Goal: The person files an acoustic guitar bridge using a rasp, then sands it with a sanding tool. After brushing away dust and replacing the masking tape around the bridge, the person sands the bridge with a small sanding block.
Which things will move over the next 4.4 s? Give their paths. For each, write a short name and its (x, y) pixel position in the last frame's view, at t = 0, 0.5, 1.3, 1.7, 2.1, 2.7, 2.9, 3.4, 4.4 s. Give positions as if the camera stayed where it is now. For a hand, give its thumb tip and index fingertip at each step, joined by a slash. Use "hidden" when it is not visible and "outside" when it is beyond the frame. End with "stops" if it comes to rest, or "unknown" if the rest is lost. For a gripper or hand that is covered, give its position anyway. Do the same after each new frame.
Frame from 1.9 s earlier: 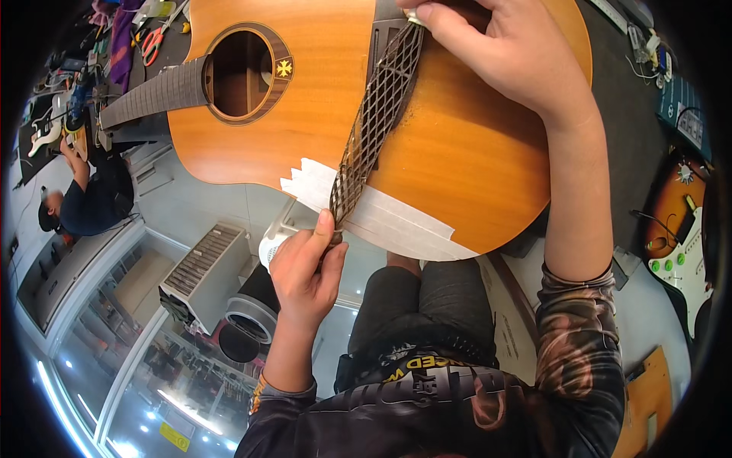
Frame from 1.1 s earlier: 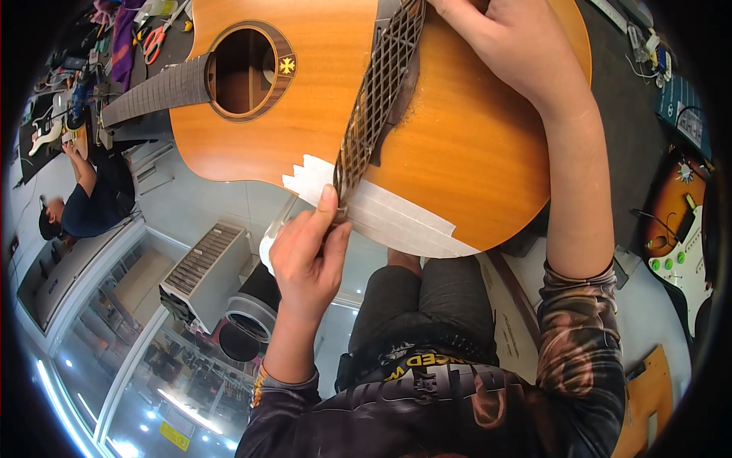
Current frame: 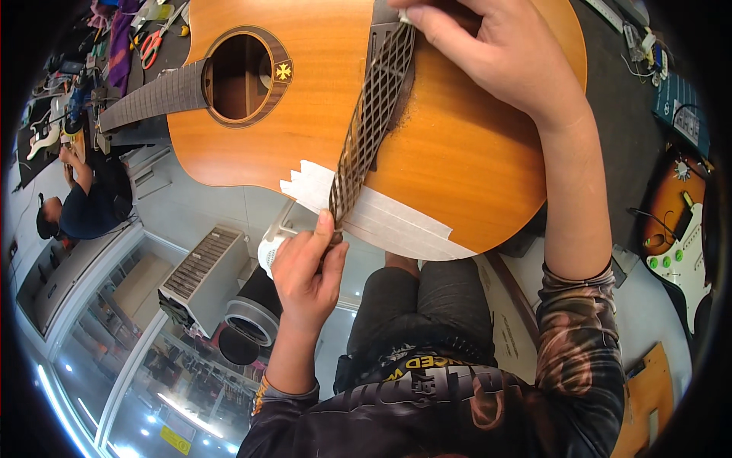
metal lattice saw rasp with red handle: (368, 124) (373, 122) (364, 101) (357, 101) (353, 100) (367, 111) (374, 125) (367, 97) (367, 106)
left hand: (338, 236)/(326, 201) (339, 239)/(331, 207) (331, 221)/(321, 187) (335, 219)/(319, 187) (330, 221)/(315, 190) (343, 223)/(325, 187) (338, 240)/(330, 207) (330, 222)/(311, 184) (326, 234)/(315, 196)
right hand: (424, 3)/(424, 3) outside outside outside outside outside (424, 3)/(446, 2) outside outside

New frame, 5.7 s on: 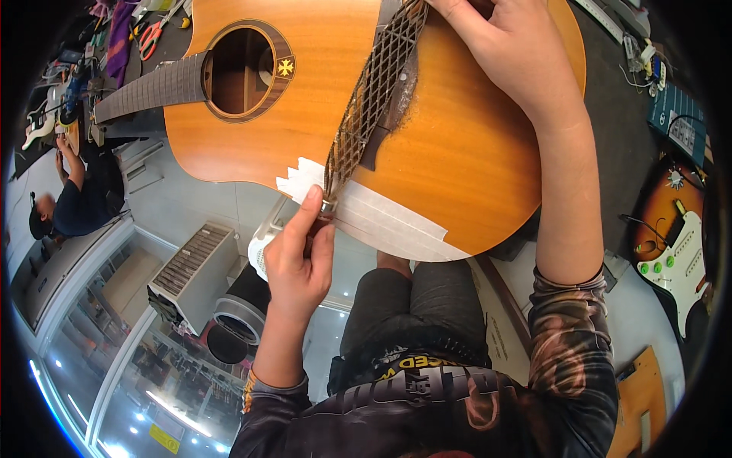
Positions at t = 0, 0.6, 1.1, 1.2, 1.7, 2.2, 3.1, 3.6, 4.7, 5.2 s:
metal lattice saw rasp with red handle: (369, 97) (369, 90) (370, 119) (370, 90) (369, 124) (368, 96) (372, 97) (367, 107) (370, 123) (374, 105)
left hand: (324, 224)/(312, 185) (323, 222)/(313, 184) (326, 237)/(316, 201) (325, 222)/(314, 182) (331, 240)/(321, 205) (331, 225)/(319, 185) (330, 225)/(317, 184) (329, 229)/(315, 190) (333, 240)/(321, 204) (332, 228)/(319, 188)
right hand: outside outside (430, 9)/(450, 7) outside (428, 6)/(449, 6) outside outside (430, 0)/(449, 1) (424, 9)/(447, 9) outside

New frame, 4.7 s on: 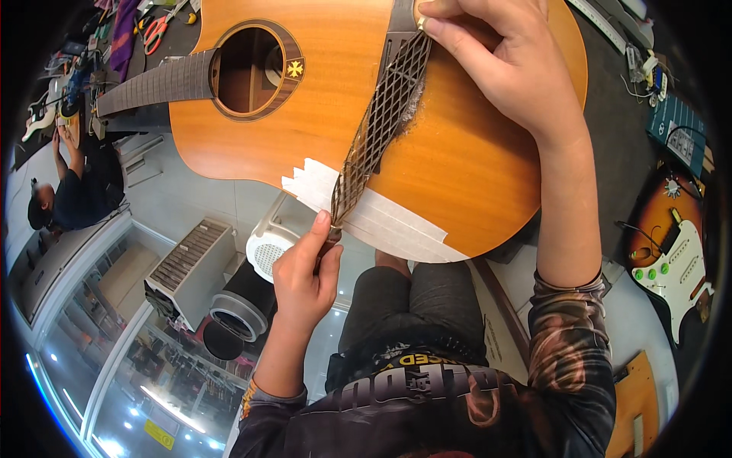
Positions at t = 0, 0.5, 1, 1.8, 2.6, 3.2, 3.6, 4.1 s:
metal lattice saw rasp with red handle: (379, 126) (383, 108) (262, 94) (262, 117) (352, 104) (386, 114) stops
left hand: (335, 238)/(325, 202) (335, 227)/(324, 187) (284, 227)/(275, 188) (282, 253)/(294, 211) (328, 231)/(309, 194) (338, 226)/(330, 192) stops
right hand: (437, 17)/(460, 18) (451, 6)/(472, 8) outside (481, 102)/(435, 61) outside (443, 1)/outside (447, 3)/(464, 1) (441, 4)/(458, 3)

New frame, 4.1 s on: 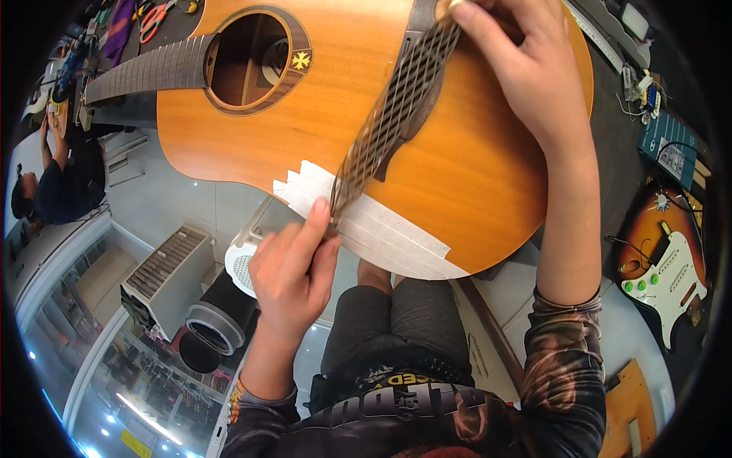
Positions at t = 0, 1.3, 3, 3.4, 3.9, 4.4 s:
metal lattice saw rasp with red handle: (392, 117) (392, 110) (392, 110) (196, 124) (331, 112) (382, 120)
left hand: (323, 236)/(323, 197) (329, 234)/(324, 194) (339, 235)/(329, 196) (238, 256)/(253, 206) (330, 251)/(308, 215) (354, 251)/(345, 205)
right hand: (461, 10)/(477, 12) (473, 5)/(485, 2) (467, 7)/outside (500, 36)/outside (465, 170)/(441, 146) (427, 1)/outside

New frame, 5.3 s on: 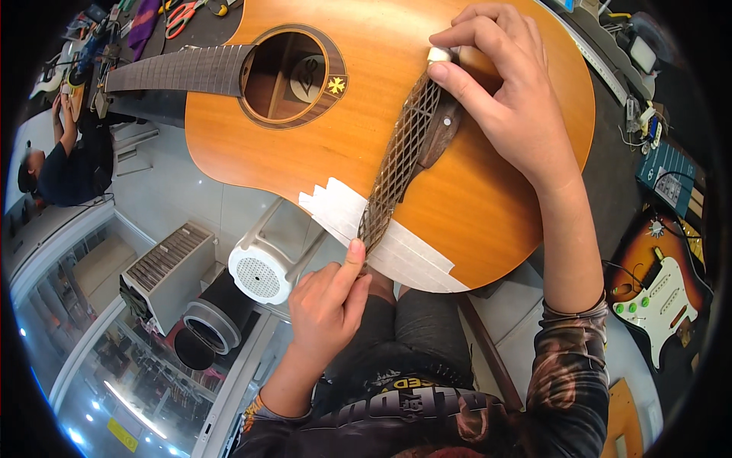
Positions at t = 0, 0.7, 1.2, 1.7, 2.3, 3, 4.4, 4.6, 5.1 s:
metal lattice saw rasp with red handle: (398, 160) (398, 163) (412, 128) (416, 120) (425, 102) (410, 112) (424, 86) (415, 107) (420, 97)
left hand: (358, 273)/(357, 236) (359, 272)/(355, 230) (367, 256)/(364, 210) (370, 246)/(368, 196) (398, 188)/(387, 117) (380, 206)/(367, 148) (401, 162)/(394, 98) (389, 190)/(385, 130) (399, 177)/(381, 111)
right hand: (448, 65)/(459, 43) (458, 58)/(475, 47) (464, 36)/(476, 33) (475, 25)/(488, 26) (481, 5)/outside (468, 17)/(468, 15) outside (468, 18)/(477, 18) outside/(467, 1)

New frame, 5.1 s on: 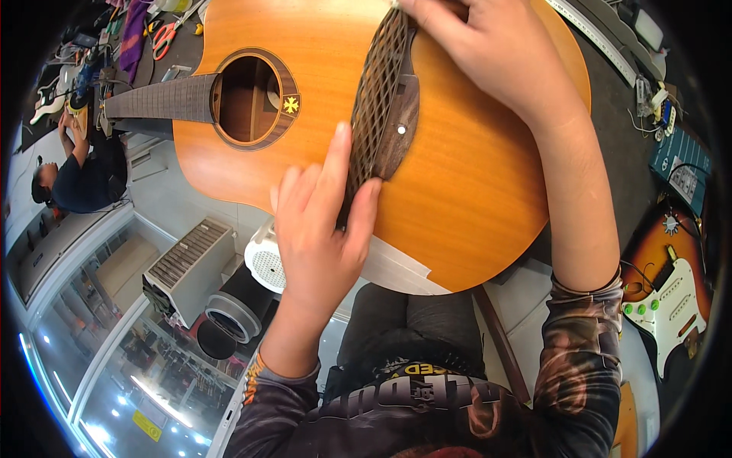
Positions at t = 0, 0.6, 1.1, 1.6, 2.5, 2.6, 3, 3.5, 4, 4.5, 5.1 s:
metal lattice saw rasp with red handle: (375, 103) (371, 128) (379, 92) (371, 124) (386, 78) (375, 103) (369, 110) (382, 90) (309, 97) (375, 111) (371, 126)
left hand: (371, 183)/(342, 121) (364, 205)/(341, 152) (375, 166)/(352, 106) (374, 189)/(344, 132) (385, 144)/(356, 85) (377, 167)/(348, 112) (372, 177)/(344, 120) (382, 163)/(351, 98) (331, 154)/(295, 101) (377, 176)/(346, 109) (369, 190)/(344, 130)
right hand: outside (414, 10)/(428, 7) outside (412, 14)/(424, 11) outside outside/(432, 0) (413, 2)/(430, 3) outside outside (397, 13)/outside (397, 25)/(424, 7)

